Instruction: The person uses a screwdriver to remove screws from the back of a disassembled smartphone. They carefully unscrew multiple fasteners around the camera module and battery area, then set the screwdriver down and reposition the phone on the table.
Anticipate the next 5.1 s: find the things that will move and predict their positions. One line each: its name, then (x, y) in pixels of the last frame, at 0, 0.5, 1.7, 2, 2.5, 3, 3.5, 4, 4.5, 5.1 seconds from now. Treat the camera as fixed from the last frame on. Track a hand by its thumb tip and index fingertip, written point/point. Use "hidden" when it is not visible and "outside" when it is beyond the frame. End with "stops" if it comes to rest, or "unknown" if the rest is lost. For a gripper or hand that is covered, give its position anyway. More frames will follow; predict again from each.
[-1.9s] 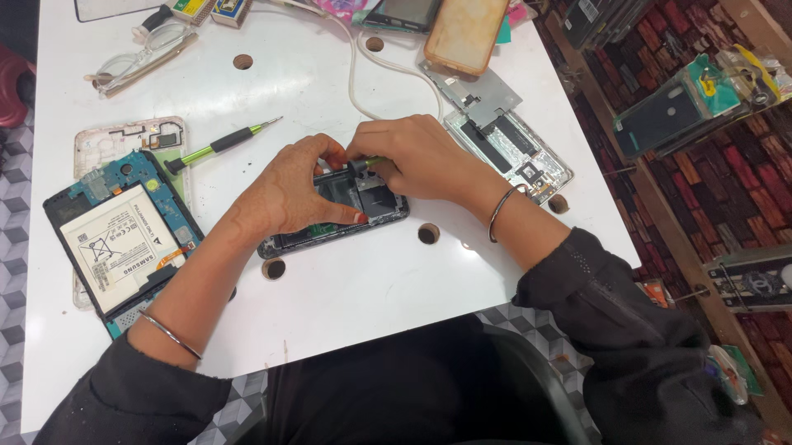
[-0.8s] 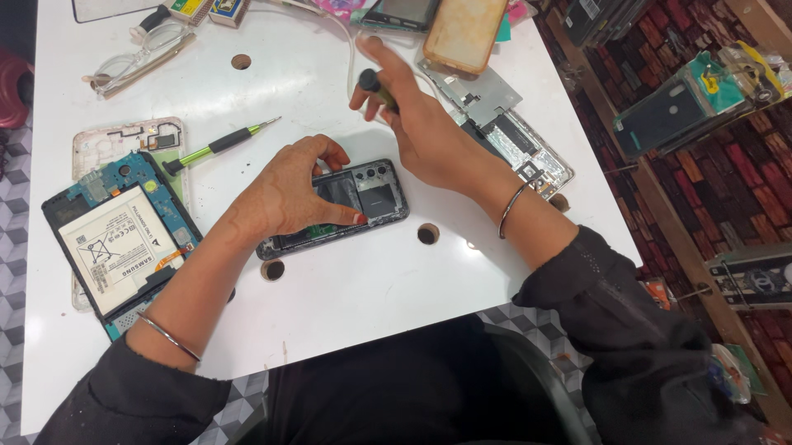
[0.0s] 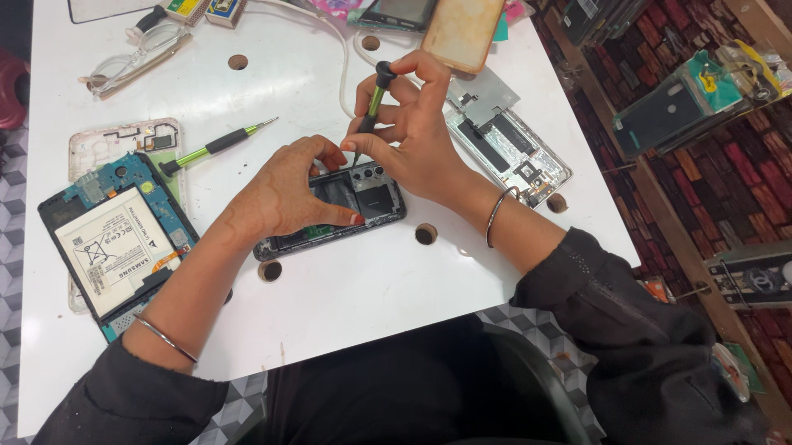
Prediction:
green and black precision screwdriver: (371, 114) (361, 123) (353, 131) (351, 130) (353, 123) (353, 124) (346, 135) (344, 133) (352, 123) (341, 131)
green and black precision screwdriver: (220, 143) (220, 143) (220, 143) (225, 136) (194, 126) (189, 118) (186, 117) (183, 101) (179, 82) (179, 85)
left hand: (357, 227)/(340, 167) (356, 227)/(338, 169) (229, 159)/(207, 125) (220, 150)/(207, 148) (198, 144)/(168, 127) (195, 124)/(168, 98) (208, 126)/(168, 119) (227, 127)/(212, 112) (221, 124)/(207, 111) (220, 139)/(197, 118)
right hand: (349, 142)/(391, 76) (345, 153)/(376, 92) (341, 160)/(353, 96) (353, 147)/(355, 103) (352, 145)/(354, 85) (353, 145)/(355, 82) (346, 158)/(346, 105) (336, 165)/(342, 96) (344, 153)/(358, 78) (342, 155)/(341, 100)

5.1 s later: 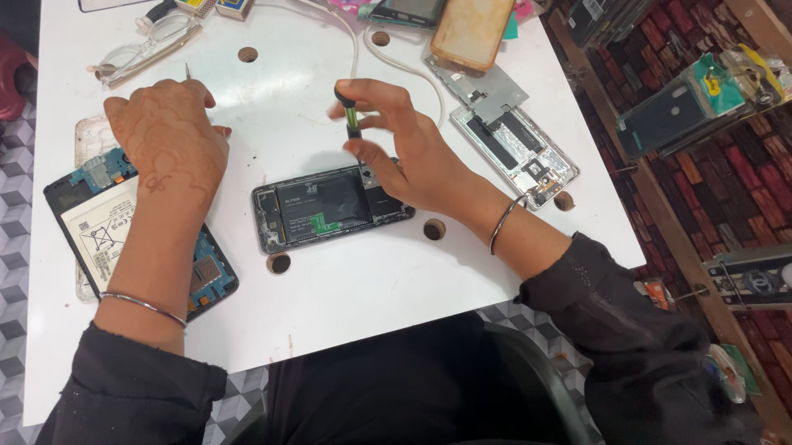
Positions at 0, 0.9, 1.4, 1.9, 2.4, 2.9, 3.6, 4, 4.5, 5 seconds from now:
green and black precision screwdriver: (353, 126) (362, 152) (376, 122) (372, 125) (375, 117) (379, 114) stops
green and black precision screwdriver: (189, 77) (194, 114) stops
black smartphone with back cover removed: (334, 205) (348, 244) (349, 205) stops
left hand: (227, 132)/(204, 111) (350, 243)/(344, 190) (347, 212)/(321, 179) (360, 250)/(357, 163) (366, 248)/(367, 168) (366, 249)/(369, 166) (366, 251)/(369, 169) (366, 249)/(372, 166) (364, 248)/(372, 164) (364, 250)/(362, 169)
right hand: (352, 150)/(355, 95) (346, 173)/(343, 94) (356, 142)/(378, 85) (357, 146)/(377, 91) (368, 127)/(381, 80) (372, 124)/(389, 79) (373, 122)/(391, 78) (371, 124)/(390, 76) (372, 117)/(396, 76) (374, 117)/(399, 77)

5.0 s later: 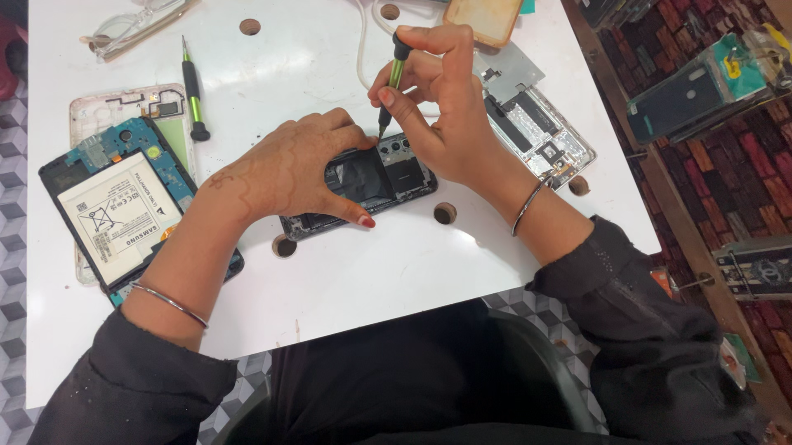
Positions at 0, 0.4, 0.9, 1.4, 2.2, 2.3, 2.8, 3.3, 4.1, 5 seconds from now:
green and black precision screwdriver: (392, 84) (391, 87) (386, 99) (391, 84) (389, 85) (390, 85) (391, 86) (382, 90) (394, 84) (414, 50)
left hand: (370, 233)/(367, 149) (369, 231)/(366, 150) (367, 230)/(359, 146) (367, 229)/(359, 150) (368, 230)/(358, 153) (368, 230)/(358, 152) (368, 230)/(358, 150) (366, 232)/(364, 149) (366, 236)/(369, 154) (237, 137)/(229, 137)
right hand: (383, 93)/(411, 48) (385, 95)/(409, 46) (365, 125)/(397, 58) (384, 96)/(403, 46) (382, 95)/(402, 45) (383, 95)/(401, 45) (375, 100)/(402, 41) (370, 113)/(388, 43) (370, 110)/(411, 40) (400, 58)/(398, 16)

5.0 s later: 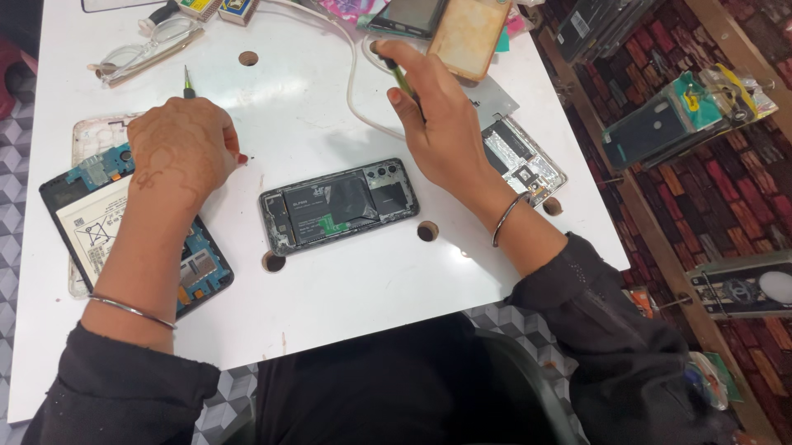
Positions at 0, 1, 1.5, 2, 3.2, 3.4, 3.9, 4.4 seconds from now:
green and black precision screwdriver: (403, 84) (399, 139) (398, 139) (386, 146) hidden hidden (386, 156) (386, 156)
left hand: (236, 160)/(228, 159) (224, 161)/(237, 161) (227, 162)/(240, 163) (231, 158)/(236, 158) (343, 170)/(352, 164) (340, 175)/(346, 161) (340, 156)/(347, 149) (340, 156)/(347, 141)
right hand: (390, 91)/(389, 55) (386, 146)/(384, 133) (385, 144)/(385, 132) (374, 143)/(387, 129) (349, 165)/(355, 155) (354, 162)/(354, 154) (358, 147)/(360, 142) (362, 135)/(364, 128)

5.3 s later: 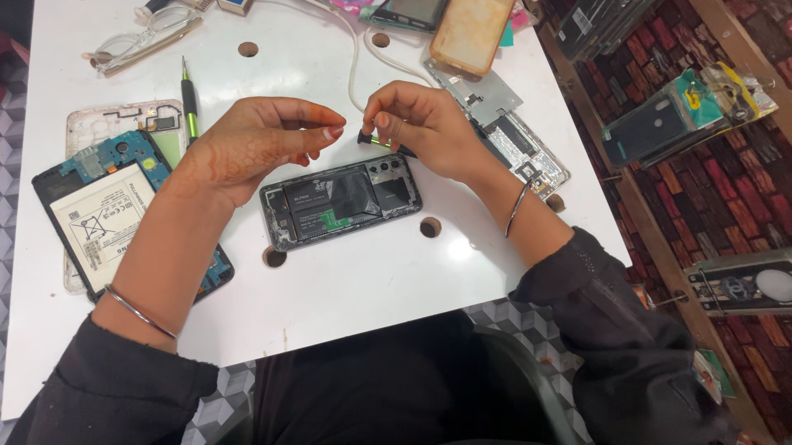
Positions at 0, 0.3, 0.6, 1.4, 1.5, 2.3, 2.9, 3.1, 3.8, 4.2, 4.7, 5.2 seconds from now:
green and black precision screwdriver: (398, 148) (398, 148) (398, 148) (398, 148) (398, 148) (398, 148) (398, 148) (398, 148) (398, 148) (398, 148) (398, 148) (410, 133)
left hand: (332, 142)/(340, 126) (334, 142)/(340, 128) (336, 143)/(341, 129) (367, 242)/(373, 167) stops
right hand: (374, 119)/(368, 123) (374, 120)/(369, 124) (375, 123)/(369, 124) (379, 142)/(383, 137) (387, 147)/(387, 143) (386, 159)/(379, 157) (388, 161)/(380, 159) (387, 162)/(380, 159) (390, 161)/(383, 158) (392, 161)/(385, 159) (396, 153)/(385, 148) (409, 151)/(386, 115)

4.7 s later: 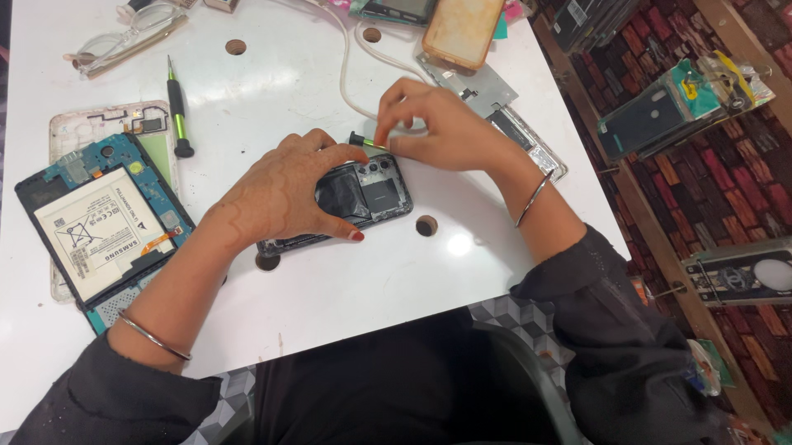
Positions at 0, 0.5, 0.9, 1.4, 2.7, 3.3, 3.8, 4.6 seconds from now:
green and black precision screwdriver: (381, 147) (395, 134) (410, 67) (404, 80) (400, 103) (402, 116) (406, 124) (409, 116)
right hand: (390, 150)/(379, 146) (404, 148)/(379, 111) (398, 88)/outside (391, 94)/(411, 7) (390, 122)/(396, 65) (392, 128)/(407, 85) (394, 137)/(416, 100) (396, 131)/(422, 85)

